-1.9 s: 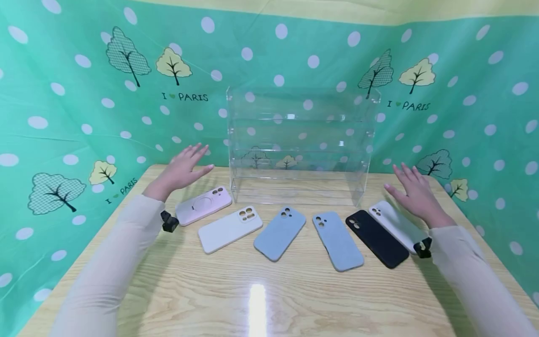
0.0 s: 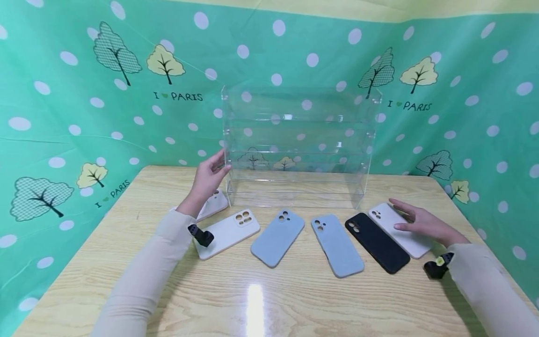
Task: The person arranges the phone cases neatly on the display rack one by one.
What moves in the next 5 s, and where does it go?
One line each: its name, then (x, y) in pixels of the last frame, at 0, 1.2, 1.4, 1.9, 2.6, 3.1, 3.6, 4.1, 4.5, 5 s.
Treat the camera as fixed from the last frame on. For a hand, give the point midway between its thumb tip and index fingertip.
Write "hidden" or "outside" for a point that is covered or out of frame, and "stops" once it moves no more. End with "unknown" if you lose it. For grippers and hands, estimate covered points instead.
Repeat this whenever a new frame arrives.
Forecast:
white phone case with square camera cutout: (401, 230) (401, 230) (398, 230) (399, 229) (398, 224) (402, 221) (404, 209) (408, 188) (397, 164) (384, 117)
left hand: (224, 156) (224, 158) (224, 157) (224, 157) (224, 157) (224, 158) (224, 158) (224, 159) (225, 162) (224, 169)
right hand: (392, 214) (388, 219) (388, 219) (388, 218) (396, 206) (399, 202) (402, 188) (415, 169) (405, 144) (400, 94)

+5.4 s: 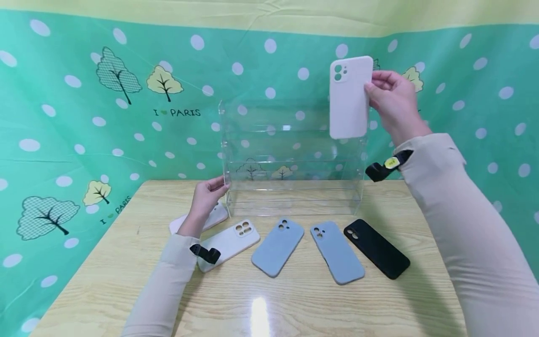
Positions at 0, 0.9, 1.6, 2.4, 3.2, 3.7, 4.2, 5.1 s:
white phone case with square camera cutout: (349, 97) (299, 64) (270, 83) (272, 96) stops
right hand: (366, 75) (316, 53) (281, 67) (282, 80) (285, 84) (293, 81) (315, 114) (346, 205)

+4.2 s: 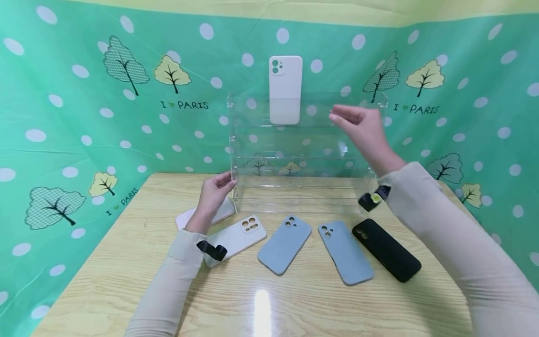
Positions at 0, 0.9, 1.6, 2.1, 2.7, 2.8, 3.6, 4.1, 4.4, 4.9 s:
black phone case: (387, 250) (387, 250) (387, 250) (387, 250) (388, 248) (388, 248) (393, 248) (400, 251) (400, 249) (399, 205)
right hand: (329, 109) (358, 205) (372, 225) (371, 230) (370, 232) (370, 232) (379, 218) (383, 216) (384, 212) (391, 172)

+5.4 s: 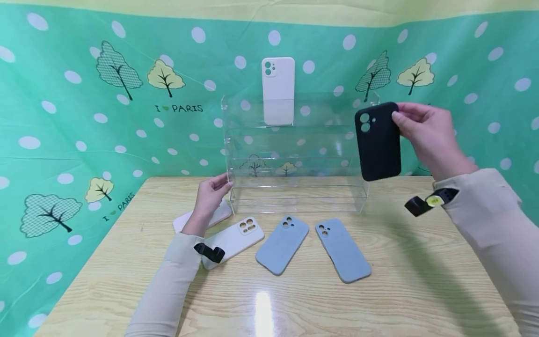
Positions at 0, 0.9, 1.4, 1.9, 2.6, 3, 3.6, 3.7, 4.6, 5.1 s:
black phone case: (378, 141) (359, 57) (350, 57) (335, 79) (335, 90) stops
right hand: (390, 108) (385, 20) (372, 23) (350, 47) (351, 63) (350, 68) (361, 60) (366, 57) (364, 138) (347, 201)

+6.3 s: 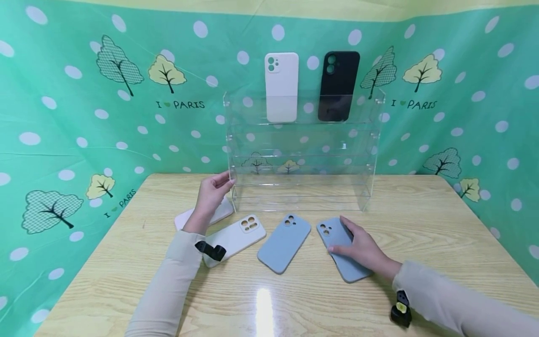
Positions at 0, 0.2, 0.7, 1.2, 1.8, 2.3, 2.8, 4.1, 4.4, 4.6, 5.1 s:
light blue phone case: (344, 249) (344, 249) (344, 247) (347, 244) (349, 229) (352, 182) (352, 129) (336, 104) (338, 108) (338, 115) (340, 121)
right hand: (333, 233) (332, 234) (333, 229) (345, 216) (348, 201) (358, 155) (365, 103) (354, 81) (356, 89) (354, 95) (355, 99)

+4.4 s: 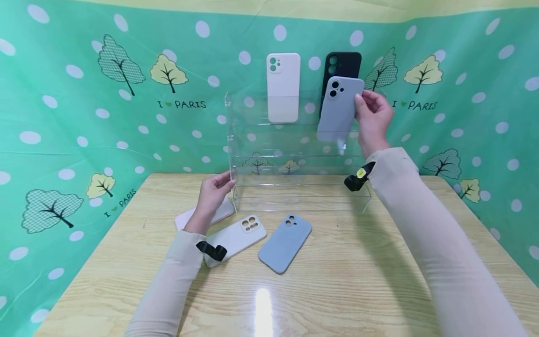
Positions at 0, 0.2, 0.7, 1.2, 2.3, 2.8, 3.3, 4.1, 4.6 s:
light blue phone case: (339, 109) (339, 116) (341, 121) stops
right hand: (357, 90) (356, 95) (357, 100) (355, 105) (370, 124) (377, 162) (375, 177) (369, 185) (369, 187)

